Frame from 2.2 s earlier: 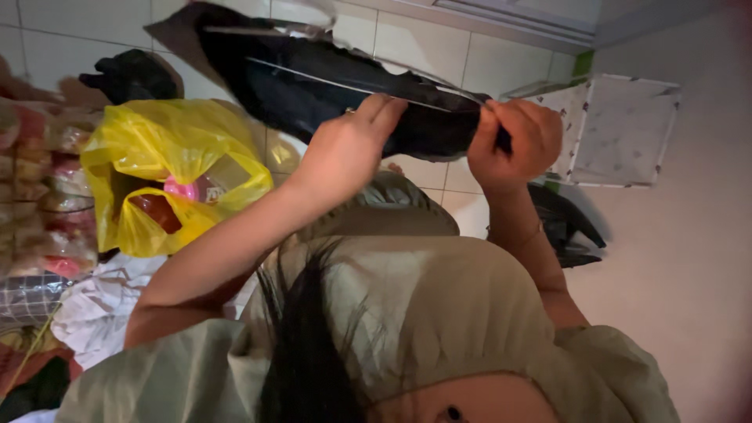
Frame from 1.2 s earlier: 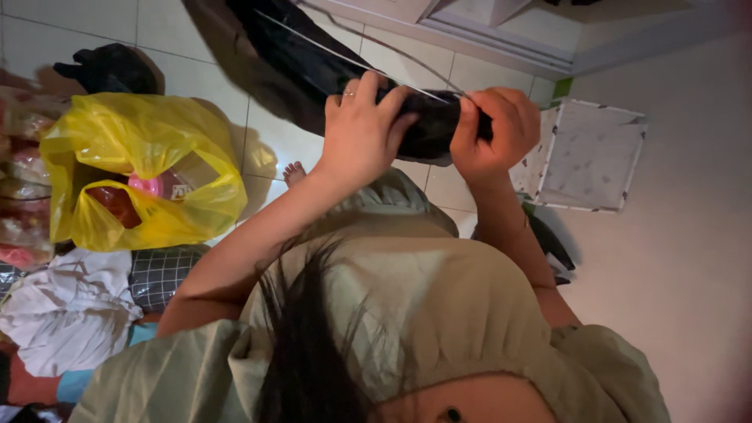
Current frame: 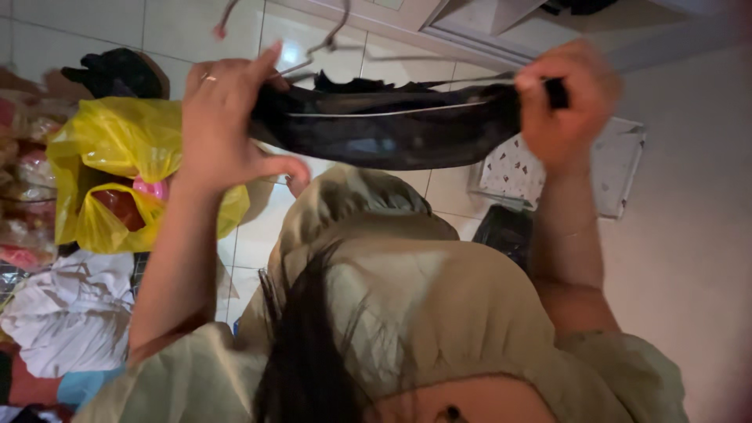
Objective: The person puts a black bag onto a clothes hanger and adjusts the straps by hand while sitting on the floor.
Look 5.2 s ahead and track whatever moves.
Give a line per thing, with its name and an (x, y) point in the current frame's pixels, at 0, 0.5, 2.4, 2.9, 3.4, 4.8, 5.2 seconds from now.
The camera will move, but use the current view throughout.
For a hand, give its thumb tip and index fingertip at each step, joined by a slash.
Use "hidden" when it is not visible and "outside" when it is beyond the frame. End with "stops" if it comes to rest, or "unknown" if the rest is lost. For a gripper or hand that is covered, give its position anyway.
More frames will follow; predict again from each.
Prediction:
black strappy fabric bag: (394, 127) (416, 116) hidden (425, 18) (384, 23) (404, 67) (414, 96)
wire clothes hanger: (376, 82) (422, 47) hidden hidden outside (412, 123) (501, 86)
left hand: (314, 174)/(263, 45) (287, 94)/(277, 81) unknown
right hand: (521, 70)/(533, 76) (598, 55)/(609, 52) unknown

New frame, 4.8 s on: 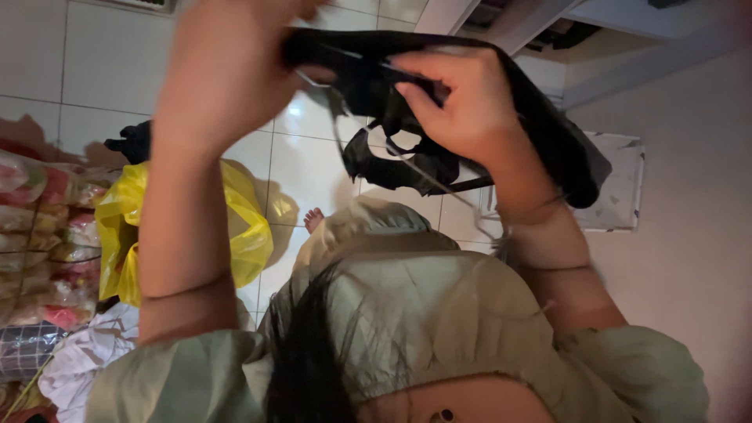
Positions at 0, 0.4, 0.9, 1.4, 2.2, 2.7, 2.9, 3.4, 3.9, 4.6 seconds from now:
black strappy fabric bag: (394, 100) (406, 125) (415, 92) (414, 118) (327, 138) (330, 145) (330, 144) (317, 144) (328, 144) (325, 144)
wire clothes hanger: (405, 147) (482, 109) (467, 56) (496, 65) (506, 77) (502, 79) (502, 78) (497, 84) stops
left hand: (328, 71)/(312, 25) (360, 45)/(348, 32) (330, 7)/(315, 9) (342, 98)/(327, 44) (354, 70)/(364, 72) (342, 52)/(346, 44) (339, 59)/(346, 47) (355, 110)/(345, 88) (356, 98)/(361, 75) (350, 74)/(347, 58)
right hand: (402, 88)/(398, 61) (408, 73)/(404, 60) (569, 78)/(587, 61) outside/(638, 13) outside/(638, 28) outside/(631, 25) outside/(647, 17) outside/(620, 28) outside/(586, 44) (644, 6)/(632, 46)

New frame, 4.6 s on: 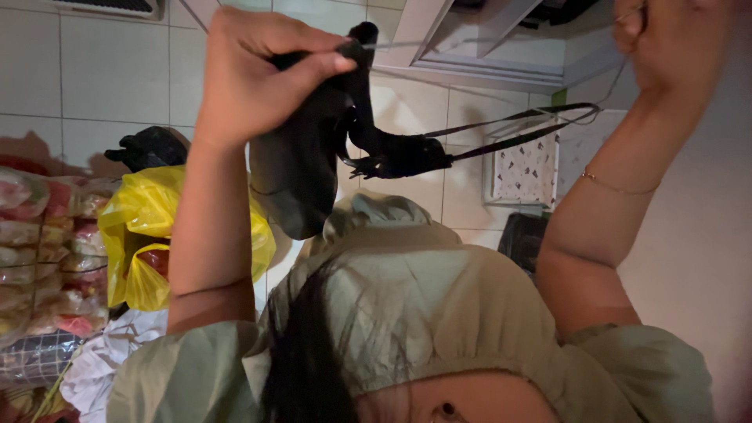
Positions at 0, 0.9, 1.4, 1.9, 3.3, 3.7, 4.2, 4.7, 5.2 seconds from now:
black strappy fabric bag: (317, 135) (321, 126) (322, 115) hidden (310, 129) (304, 116) (323, 114) (312, 119) (307, 80)
wire clothes hanger: (493, 65) (486, 50) (476, 49) (435, 70) (426, 58) (422, 34) (423, 42) (417, 53) (401, 25)
left hand: (341, 60)/(336, 43) (341, 61)/(323, 13) (348, 86)/(310, 29) unknown
right hand: outside/(639, 18) outside/(632, 5) outside outside/(528, 4) outside (356, 107)/(367, 68) (358, 71)/(359, 63) (342, 105)/(347, 69) (493, 128)/(486, 97)

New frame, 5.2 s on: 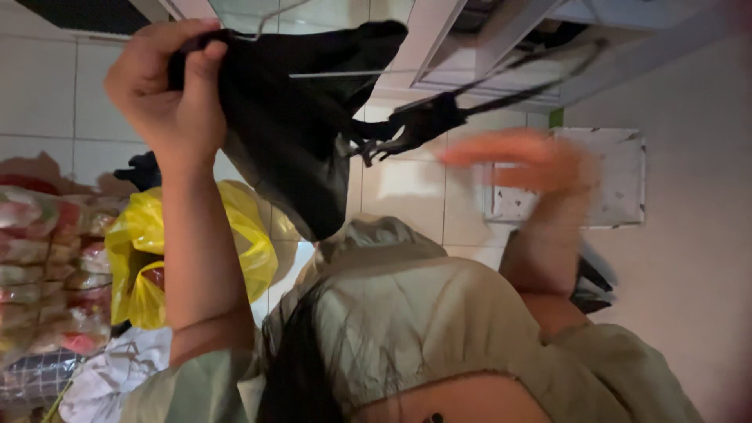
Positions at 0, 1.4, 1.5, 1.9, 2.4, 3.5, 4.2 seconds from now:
black strappy fabric bag: (308, 112) (333, 98) (340, 99) (352, 118) (361, 109) (336, 128) (342, 146)
wire clothes hanger: (394, 59) (336, 58) (343, 58) (354, 76) (369, 71) (325, 103) (331, 117)
left hand: (214, 46)/(211, 34) (140, 99)/(122, 78) (156, 109)/(150, 102) (163, 101)/(162, 85) (180, 101)/(158, 54) (200, 113)/(203, 112) (197, 121)/(196, 119)
right hand: (487, 148)/(479, 119) (516, 38)/(510, 23) (525, 39)/(515, 16) (591, 62)/(557, 41) (603, 67)/(571, 66) (487, 77)/(477, 48) (484, 91)/(487, 70)

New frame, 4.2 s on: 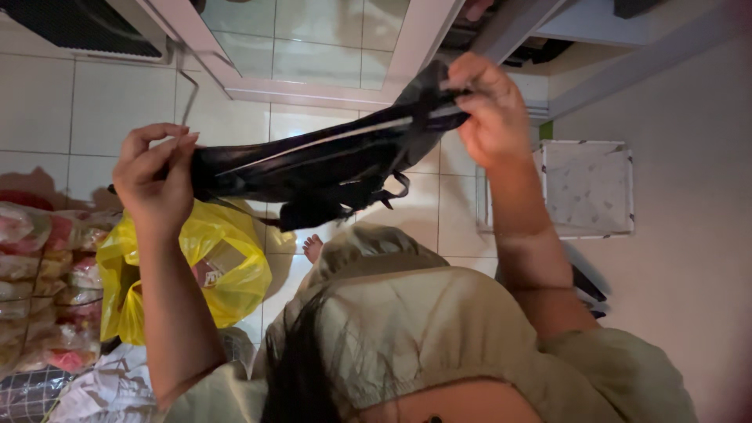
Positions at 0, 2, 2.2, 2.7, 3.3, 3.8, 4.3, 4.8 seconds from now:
black strappy fabric bag: (329, 162) (366, 126) (337, 179) (347, 204) (360, 196) (377, 170) (429, 160) (457, 188)
wire clothes hanger: (317, 135) (370, 85) (361, 87) (308, 90) (327, 106) (347, 89) (444, 97) (479, 133)
left hand: (186, 143)/(185, 142) (344, 147)/(353, 126) (359, 123)/(352, 94) (322, 68)/(328, 59) (362, 96)/(356, 128) (408, 121)/(391, 90) (320, 161)/(313, 147) (315, 163)/(321, 153)
right hand: (464, 105)/(466, 86) outside (375, 124)/(379, 90) (356, 179)/(358, 157) (369, 140)/(375, 118) (397, 129)/(387, 108) (518, 87)/(506, 88) (580, 119)/(565, 125)

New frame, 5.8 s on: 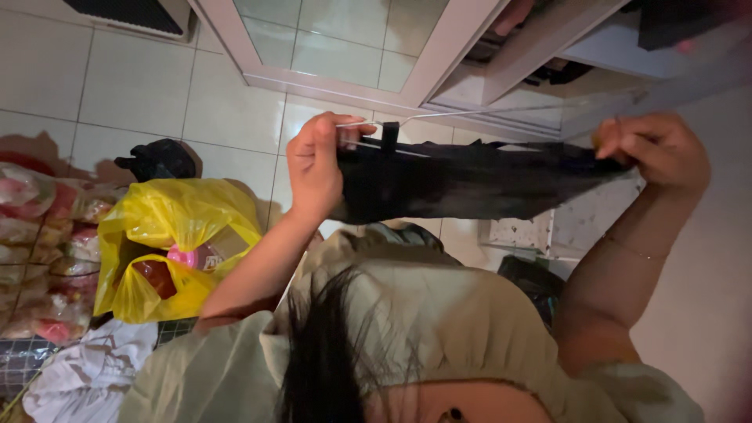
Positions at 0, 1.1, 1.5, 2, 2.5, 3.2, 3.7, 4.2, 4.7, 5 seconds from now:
black strappy fabric bag: (458, 179) (457, 179) (458, 161) (364, 188) (332, 163) (347, 129) (390, 158) (432, 165) (448, 165) (349, 203)
wire clothes hanger: (482, 129) (472, 148) (480, 144) (406, 96) (401, 99) (410, 87) (442, 115) (471, 127) (469, 118) (423, 140)
left hand: (324, 122)/(356, 127) (380, 190)/(375, 167) (378, 199)/(373, 168) (301, 145)/(300, 88) (255, 27)/(251, 5) outside/(279, 28) (333, 88)/(319, 78) (353, 143)/(324, 134) (411, 161)/(399, 163) (405, 152)/(385, 157)
right hand: (619, 139)/(605, 158) (628, 80)/(584, 118) (611, 45)/(590, 88) (516, 66)/(510, 106) (467, 103)/(458, 132) (495, 95)/(480, 117) (560, 83)/(546, 108) (568, 65)/(558, 102) (539, 46)/(530, 67) (433, 152)/(464, 103)

